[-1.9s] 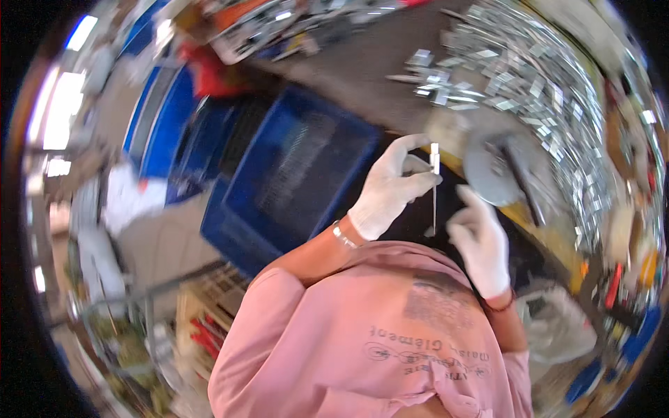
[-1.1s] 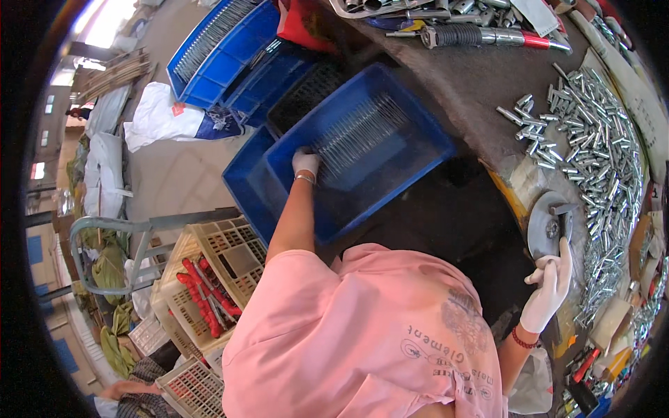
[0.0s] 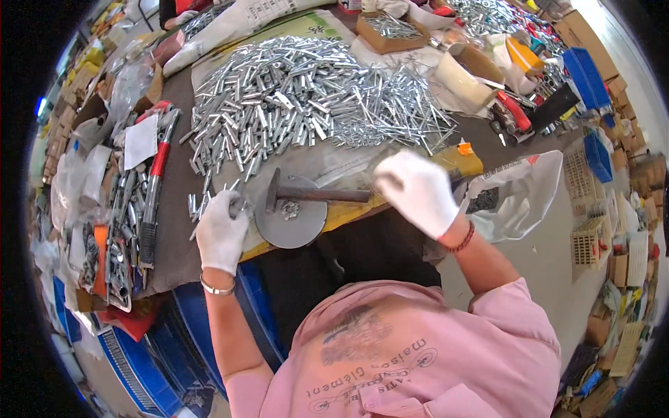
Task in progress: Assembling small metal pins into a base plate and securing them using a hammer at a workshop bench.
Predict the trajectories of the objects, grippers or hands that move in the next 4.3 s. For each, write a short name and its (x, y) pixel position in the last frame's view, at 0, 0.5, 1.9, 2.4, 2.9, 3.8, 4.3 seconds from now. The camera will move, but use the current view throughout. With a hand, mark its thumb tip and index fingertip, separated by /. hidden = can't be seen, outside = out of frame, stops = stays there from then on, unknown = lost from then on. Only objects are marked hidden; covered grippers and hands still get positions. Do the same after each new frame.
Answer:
cylindrical metal socket: (239, 206) (273, 226) (289, 233) (286, 236) (288, 235) (284, 238) (282, 240)
thin metal rod: hidden hidden (302, 226) (313, 221) (314, 218) hidden hidden
left hand: (244, 211)/(235, 198) (267, 230)/(265, 221) (287, 239)/(284, 232) (287, 242)/(284, 235) (288, 241)/(285, 235) (286, 239)/(283, 227) (283, 240)/(285, 234)
right hand: (383, 180)/(382, 177) (417, 124)/(406, 125) (318, 222)/(313, 222) (359, 147)/(357, 148) (325, 187)/(319, 187) (290, 236)/(261, 220) (329, 202)/(310, 182)

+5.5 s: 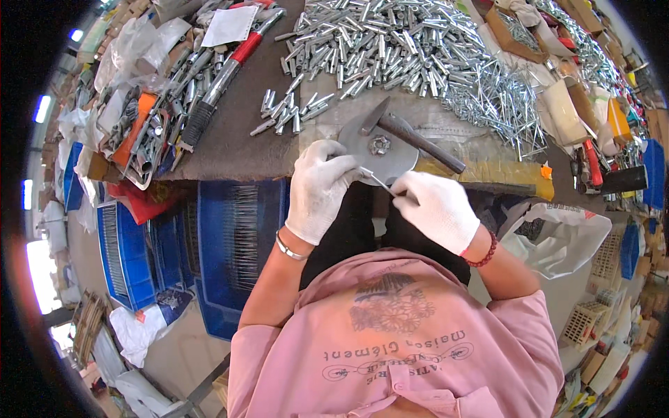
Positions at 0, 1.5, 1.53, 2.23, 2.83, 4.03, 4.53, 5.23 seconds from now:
cylindrical metal socket: (363, 170) (283, 175) (283, 171) (282, 152) (282, 153) (288, 152) (288, 159) (225, 281)
thin metal rod: (384, 186) (306, 210) (307, 207) (299, 184) (300, 187) (308, 185) (309, 193) (248, 288)
left hand: (356, 178)/(358, 167) (289, 182)/(281, 164) (290, 178)/(280, 159) (287, 161)/(280, 142) (285, 160)/(278, 143) (294, 160)/(290, 143) (292, 170)/(290, 150) (230, 280)/(223, 274)
right hand: (399, 200)/(401, 194) (375, 166)/(379, 161) (375, 164)/(379, 161) (364, 166)/(371, 166) (364, 168)/(371, 167) (369, 166)/(374, 163) (372, 169)/(375, 165) (416, 142)/(410, 142)

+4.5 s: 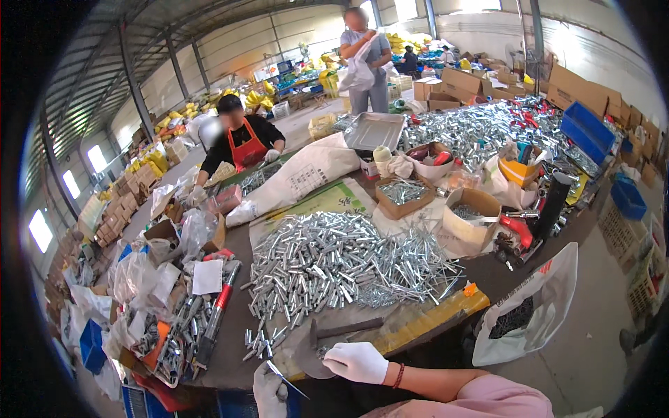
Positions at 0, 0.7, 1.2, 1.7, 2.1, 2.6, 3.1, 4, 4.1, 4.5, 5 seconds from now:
cylindrical metal socket: (274, 369) outside outside hidden hidden hidden hidden hidden hidden hidden hidden
thin metal rod: (296, 388) outside outside hidden hidden hidden hidden hidden hidden hidden hidden
cylindrical metal socket: hidden hidden hidden hidden hidden (317, 352) (319, 358) (320, 362) (320, 365) stops
thin metal rod: hidden hidden hidden hidden hidden hidden (341, 332) (340, 357) (338, 359) stops
left hand: (278, 376)/(275, 362) outside outside outside (262, 344)/(260, 341) (316, 358)/(316, 355) (322, 361)/(319, 358) (319, 367)/(316, 362) (319, 369)/(317, 364) stops
right hand: (326, 364)/(329, 360) (354, 335)/(351, 336) (362, 331)/(358, 334) (347, 349)/(342, 350) (348, 370)/(348, 369) (409, 282)/(410, 283) (347, 335)/(341, 329) (353, 356)/(348, 354) (352, 358)/(348, 357) (347, 358)/(342, 358) (352, 353)/(347, 350)

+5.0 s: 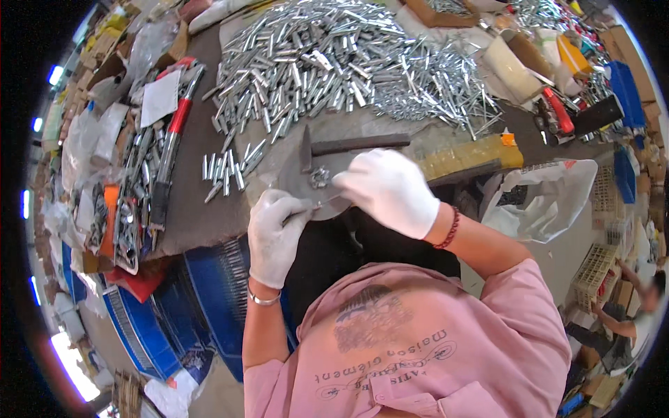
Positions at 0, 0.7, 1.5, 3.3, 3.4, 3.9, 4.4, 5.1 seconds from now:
cylindrical metal socket: (310, 207) (311, 210) (308, 208) (316, 204) (320, 205) (307, 209) (242, 308) hidden
thin metal rod: (333, 198) (334, 204) hidden (340, 198) (343, 211) (330, 233) (264, 311) hidden
left hand: (308, 213)/(306, 208) (315, 214)/(312, 210) (313, 212)/(314, 205) (313, 210)/(311, 201) (310, 208)/(307, 198) (316, 227)/(292, 200) (245, 318)/(244, 318) (239, 321)/(238, 321)
right hand: (358, 185)/(352, 180) (409, 119)/(406, 121) (326, 202)/(293, 181) (361, 193)/(357, 183) (360, 220)/(362, 212) (342, 253)/(337, 242) (372, 165)/(354, 146) (379, 169)/(362, 154)

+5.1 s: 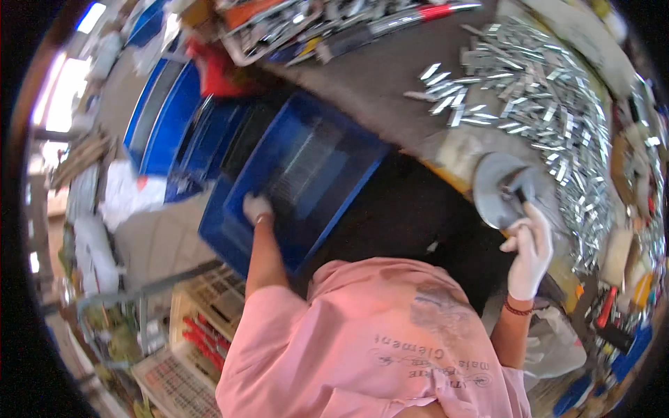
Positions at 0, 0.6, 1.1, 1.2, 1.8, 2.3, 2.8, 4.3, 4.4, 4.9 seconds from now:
cylindrical metal socket: hidden hidden (486, 193) (485, 198) (479, 196) (475, 192) (474, 199) (477, 194) (481, 194) (464, 193)
left hand: (244, 199)/(242, 198) (399, 94)/(397, 85) (478, 194)/(484, 192) (480, 200)/(484, 199) (475, 204)/(478, 197) (466, 198)/(473, 189) (466, 198)/(473, 193) (467, 199)/(472, 193) (468, 195)/(475, 191) (462, 195)/(465, 191)
right hand: (520, 223)/(520, 201) (507, 254)/(507, 240) (572, 226)/(572, 228) (570, 221)/(569, 224) (564, 224)/(570, 223) (504, 224)/(504, 220) (501, 223)/(501, 220) (495, 206)/(499, 203) (497, 208)/(499, 207) (478, 205)/(481, 201)

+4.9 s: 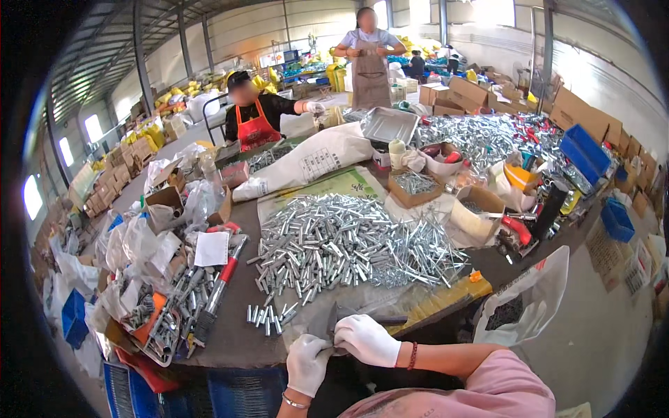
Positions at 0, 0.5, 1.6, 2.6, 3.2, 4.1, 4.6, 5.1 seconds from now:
dark-handled hammer: (378, 321) (347, 321) (351, 338) (346, 337) (355, 310) stops
cylindrical metal socket: (329, 349) (328, 350) (334, 347) (323, 341) (326, 347) (322, 353) outside hidden
thin metal rod: (347, 343) (350, 347) hidden hidden (346, 346) (340, 370) outside hidden
left hand: (330, 351)/(328, 348) (328, 354)/(327, 350) (330, 351)/(329, 346) (326, 347)/(325, 342) (327, 351)/(326, 345) (326, 365)/(308, 349) outside outside
right hand: (340, 347)/(339, 344) (355, 329)/(350, 322) (373, 346)/(348, 335) (366, 346)/(344, 332) (358, 346)/(366, 339) (349, 380)/(345, 378) (382, 318)/(369, 306) (383, 317)/(372, 305)

